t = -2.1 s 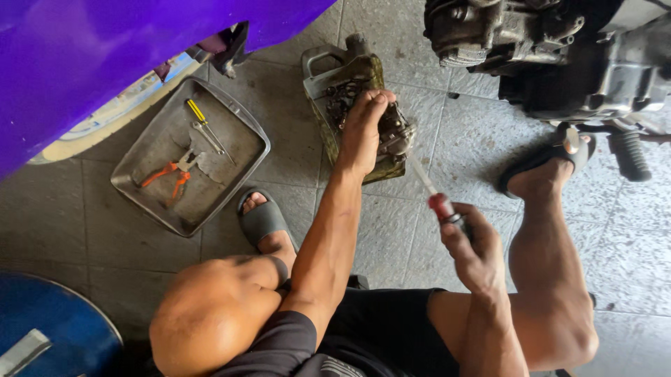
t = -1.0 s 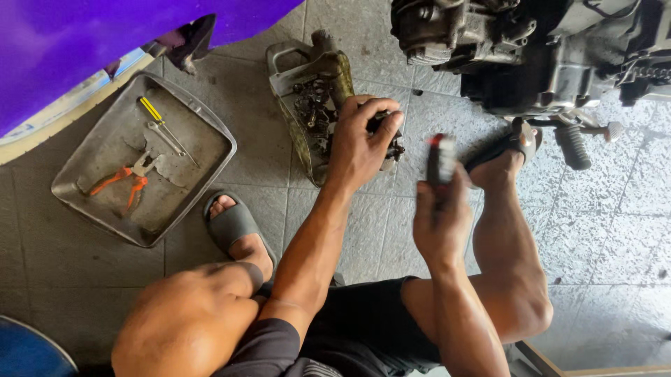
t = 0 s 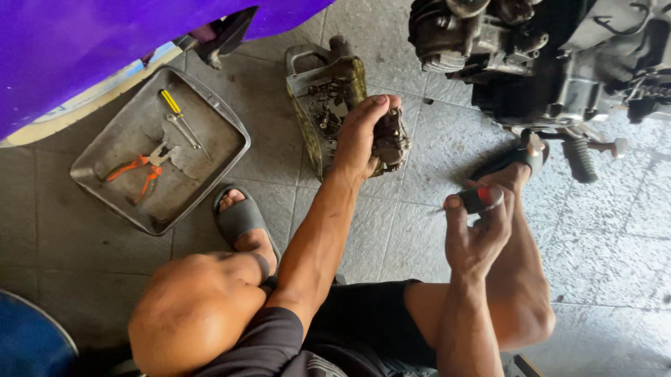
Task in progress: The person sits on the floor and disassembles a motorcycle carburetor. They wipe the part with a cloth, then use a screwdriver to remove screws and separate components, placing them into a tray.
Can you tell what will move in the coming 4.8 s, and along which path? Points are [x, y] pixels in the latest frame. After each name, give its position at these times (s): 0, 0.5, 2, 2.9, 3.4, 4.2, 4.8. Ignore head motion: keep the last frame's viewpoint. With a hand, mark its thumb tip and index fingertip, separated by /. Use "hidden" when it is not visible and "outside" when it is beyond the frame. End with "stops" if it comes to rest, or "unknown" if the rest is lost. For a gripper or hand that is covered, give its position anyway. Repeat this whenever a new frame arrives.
metal carburetor: [389, 139] [369, 117] [370, 130] [350, 118] [316, 101] [305, 98] [310, 99]
red and black handled screwdriver: [477, 199] [436, 210] [404, 205] [418, 171] [414, 163] [414, 154] [423, 168]
left hand: [384, 98]/[395, 101] [343, 89]/[359, 89] [351, 91]/[353, 90] [322, 94]/[331, 94] [290, 75]/[310, 74] [281, 75]/[307, 75] [282, 78]/[307, 71]
right hand: [454, 197]/[469, 193] [454, 233]/[468, 215] [402, 218]/[413, 192] [440, 179]/[452, 161] [428, 156]/[441, 136] [409, 151]/[426, 129] [440, 163]/[445, 137]

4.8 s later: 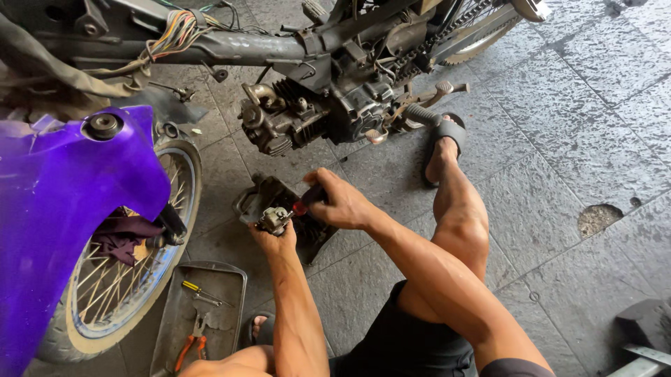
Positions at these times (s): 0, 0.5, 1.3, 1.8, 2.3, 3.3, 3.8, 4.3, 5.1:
metal carburetor: [274, 220] [276, 220] [287, 217] [288, 218] [290, 213] [310, 214] [328, 205] [328, 205] [298, 209]
red and black handled screwdriver: [303, 205] [306, 207] [315, 202] [317, 204] [332, 193] [348, 220] [341, 202] [336, 202] [340, 241]
left hand: [247, 222]/[259, 206] [248, 222]/[261, 206] [255, 218]/[264, 204] [258, 218]/[266, 207] [260, 211]/[268, 208] [295, 192]/[308, 192] [300, 196]/[318, 195] [299, 197]/[318, 196] [273, 195]/[283, 193]
right hand: [300, 195]/[307, 179] [303, 189]/[315, 183] [329, 198]/[322, 180] [329, 192]/[329, 181] [341, 171]/[340, 161] [313, 232]/[311, 202] [358, 162]/[357, 158] [354, 163]/[352, 159] [344, 232]/[336, 241]

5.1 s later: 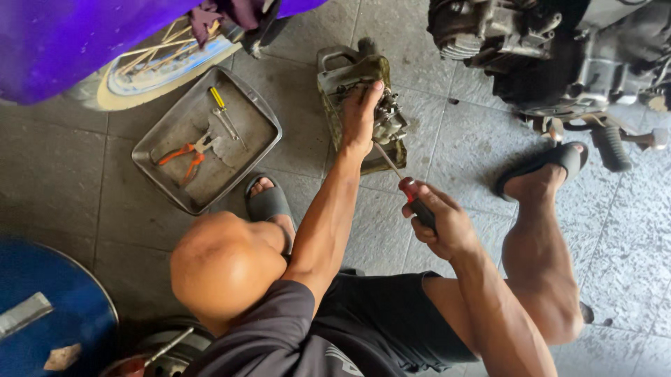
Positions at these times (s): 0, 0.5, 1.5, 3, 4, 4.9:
metal carburetor: [386, 118] [368, 113] [358, 116] [363, 114] [366, 124] [371, 124]
red and black handled screwdriver: [410, 190] [417, 168] [421, 154] [426, 146] [431, 156] [415, 168]
left hand: [378, 83]/[383, 87] [351, 83]/[360, 81] [337, 93]/[351, 93] [339, 86]/[355, 85] [342, 96]/[357, 94] [349, 96]/[360, 101]
right hand: [423, 187]/[405, 185] [436, 164]/[439, 154] [430, 155]/[449, 130] [444, 155]/[451, 133] [446, 164]/[455, 140] [421, 181]/[431, 165]

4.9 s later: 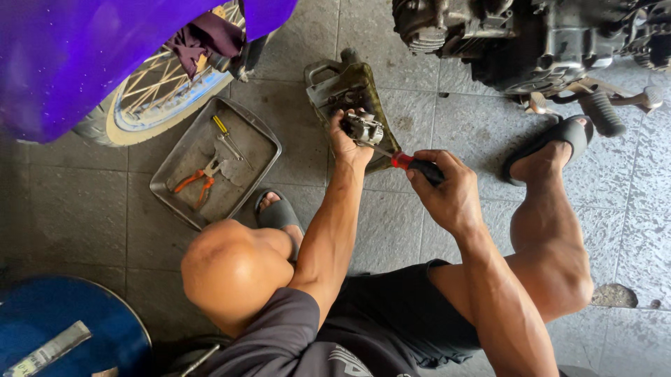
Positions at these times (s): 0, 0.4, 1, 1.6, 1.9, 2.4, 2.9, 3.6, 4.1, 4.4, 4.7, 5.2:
red and black handled screwdriver: [404, 161] [402, 159] [398, 178] [413, 149] [420, 146] [420, 141] [422, 139] [417, 138] [421, 137] [421, 137] [419, 137] [413, 137]
right hand: [412, 172]/[419, 156] [408, 168]/[415, 153] [402, 182]/[404, 171] [431, 157]/[445, 141] [440, 152]/[451, 134] [444, 144]/[451, 129] [449, 153]/[455, 129] [441, 147]/[452, 120] [446, 132]/[456, 123] [445, 135]/[456, 126] [442, 137]/[452, 127] [435, 146]/[443, 122]

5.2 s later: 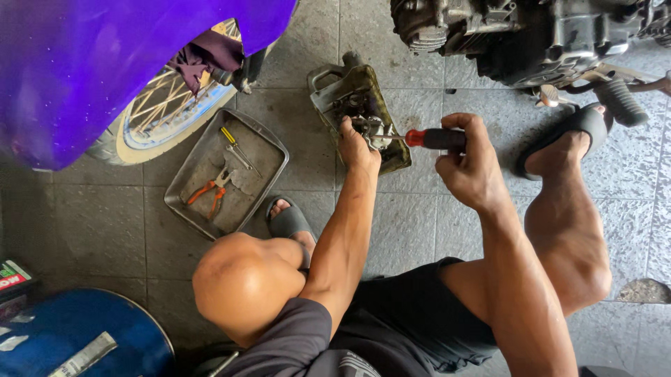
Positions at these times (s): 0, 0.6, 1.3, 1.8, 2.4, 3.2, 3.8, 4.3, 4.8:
red and black handled screwdriver: [419, 138] [418, 137] [429, 137] [421, 192] [405, 184] [416, 179] [422, 179] [411, 159] [405, 160]
left hand: [342, 113]/[352, 110] [339, 111]/[350, 108] [339, 112]/[351, 110] [352, 110]/[368, 108] [352, 111]/[366, 112] [361, 104]/[368, 106] [354, 101]/[363, 103] stops
right hand: [442, 147]/[450, 121] [443, 146]/[449, 123] [450, 130]/[464, 113] [380, 153]/[412, 126] [378, 144]/[396, 135] [396, 140]/[396, 139] [401, 143]/[402, 144] [374, 142]/[380, 137] [378, 143]/[383, 133]

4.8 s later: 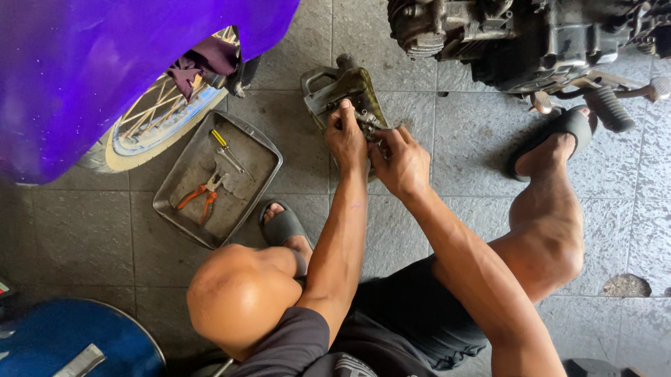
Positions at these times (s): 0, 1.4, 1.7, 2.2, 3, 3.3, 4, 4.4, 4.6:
metal carburetor: [369, 128] [367, 128] [368, 127] [367, 127] [367, 127] [366, 127] [381, 122] [372, 132] [378, 134]
red and black handled screwdriver: [401, 163] [399, 164] [399, 163] [400, 165] [402, 165] [402, 166] [405, 172] [407, 175] [408, 177]
left hand: [345, 103]/[356, 110] [342, 104]/[353, 111] [344, 103]/[355, 111] [341, 104]/[354, 111] [342, 105]/[353, 112] [338, 104]/[349, 107] [353, 105]/[367, 93] [362, 110]/[364, 109] [370, 110]/[367, 107]
right hand: [374, 147]/[379, 136] [374, 148]/[379, 136] [375, 147]/[378, 138] [374, 143]/[377, 138] [375, 146]/[377, 140] [374, 145]/[378, 141] [378, 143]/[403, 115] [381, 144]/[391, 124] [398, 123]/[402, 134]

